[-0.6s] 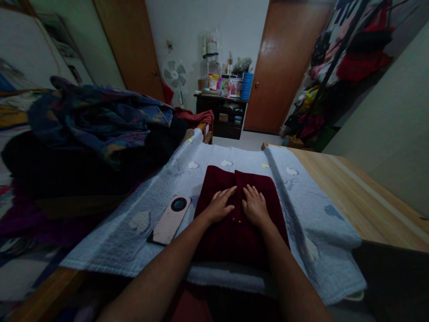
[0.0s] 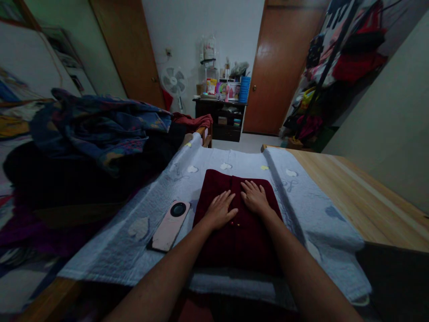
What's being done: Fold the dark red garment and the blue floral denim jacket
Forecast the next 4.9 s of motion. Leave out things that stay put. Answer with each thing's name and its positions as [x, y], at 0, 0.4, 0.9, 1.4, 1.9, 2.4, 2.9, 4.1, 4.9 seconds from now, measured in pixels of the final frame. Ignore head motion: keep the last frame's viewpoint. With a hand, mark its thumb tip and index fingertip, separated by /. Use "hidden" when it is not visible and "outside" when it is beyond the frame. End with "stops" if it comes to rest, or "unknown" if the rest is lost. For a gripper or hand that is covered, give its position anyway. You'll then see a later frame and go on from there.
dark red buttoned garment: [238, 219] [238, 219] [238, 219] [238, 219] [238, 219] [238, 219] [238, 219] [239, 221] [241, 209]
left hand: [237, 210]/[236, 195] [237, 211]/[236, 195] [236, 210]/[235, 196] [228, 193]/[226, 183] [227, 184]/[219, 176] [236, 217]/[240, 203] [238, 226]/[239, 211] [213, 190]/[216, 192] [213, 182]/[218, 180]
right hand: [242, 193]/[241, 184] [249, 187]/[250, 181] [248, 196]/[249, 185] [239, 204]/[239, 193] [239, 204]/[238, 193] [244, 219]/[238, 207] [247, 216]/[245, 205] [268, 203]/[263, 204] [269, 195]/[263, 193]

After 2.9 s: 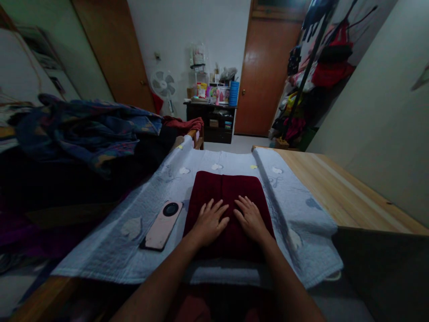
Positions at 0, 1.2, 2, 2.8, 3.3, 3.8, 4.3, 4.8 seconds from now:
dark red buttoned garment: [228, 215] [229, 215] [230, 203] [231, 152] [229, 181] [231, 210] [228, 217] [225, 221]
left hand: [228, 220]/[229, 207] [204, 188]/[207, 190] [204, 181]/[208, 179] [209, 150]/[210, 136] [199, 172]/[201, 166] unknown
right hand: [236, 211]/[235, 201] [255, 198]/[251, 199] [255, 190]/[250, 189] [254, 155]/[252, 148] unknown

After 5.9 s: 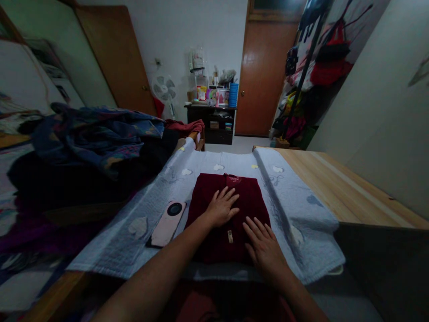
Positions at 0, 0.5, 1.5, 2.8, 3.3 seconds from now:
left hand: [238, 208]/[240, 196] [240, 219]/[239, 197] [236, 216]/[236, 196] [212, 191]/[204, 182] [197, 204]/[193, 196]
right hand: [250, 244]/[241, 226] [246, 199]/[245, 188] [241, 178]/[242, 173] [232, 189]/[233, 180] [232, 189]/[234, 180]

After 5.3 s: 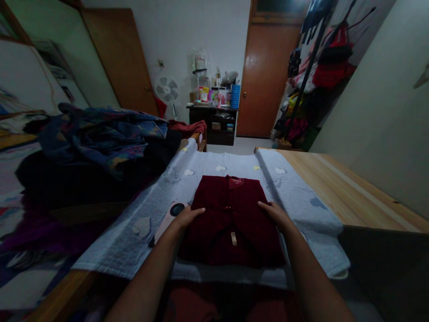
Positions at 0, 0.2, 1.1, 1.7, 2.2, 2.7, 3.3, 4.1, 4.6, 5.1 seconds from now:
left hand: [207, 210]/[206, 207] [206, 211]/[207, 209] [205, 215]/[208, 197] [198, 216]/[203, 216] [208, 243]/[206, 237] [223, 239]/[224, 236] [225, 239]/[226, 235] [227, 235]/[227, 231] [226, 237]/[226, 231] [223, 233]/[222, 226]

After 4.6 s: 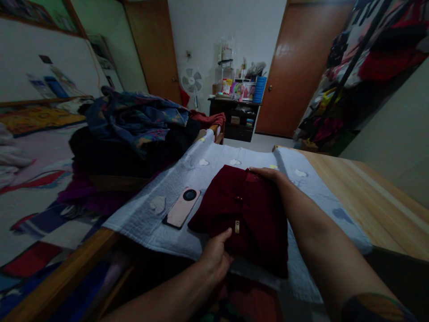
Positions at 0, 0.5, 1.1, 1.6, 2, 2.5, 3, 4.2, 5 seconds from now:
dark red buttoned garment: [243, 216] [243, 215] [248, 212] [246, 213] [247, 212] [242, 202] [241, 210] stops
left hand: [233, 229]/[233, 224] [230, 224]/[231, 218] [217, 198]/[218, 193] [215, 200]/[215, 195] [215, 198]/[214, 189] [223, 170]/[225, 165] [225, 173]/[229, 170] [217, 205]/[204, 191] [216, 200]/[213, 195]

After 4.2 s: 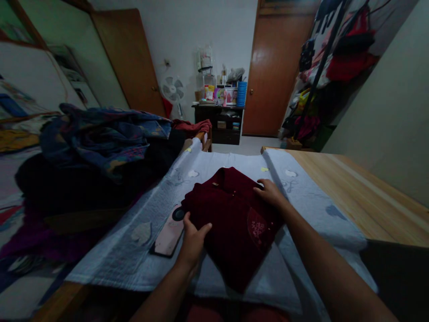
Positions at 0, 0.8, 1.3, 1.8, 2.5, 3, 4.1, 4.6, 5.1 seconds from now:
dark red buttoned garment: [235, 224] [235, 222] [236, 223] [239, 214] [235, 218] [236, 220] [237, 222] stops
left hand: [211, 223]/[195, 209] [209, 217]/[205, 211] [211, 214]/[207, 207] [210, 195]/[211, 192] [208, 205]/[209, 202] [205, 222]/[205, 211] [215, 190]/[204, 180] [222, 181]/[217, 176] [232, 190]/[231, 183]
right hand: [253, 190]/[254, 185] [250, 185]/[249, 192] [252, 189]/[249, 193] [260, 192]/[256, 195] [266, 208]/[261, 204] [269, 214]/[264, 209] [261, 188]/[265, 186] [253, 183]/[251, 182] unknown

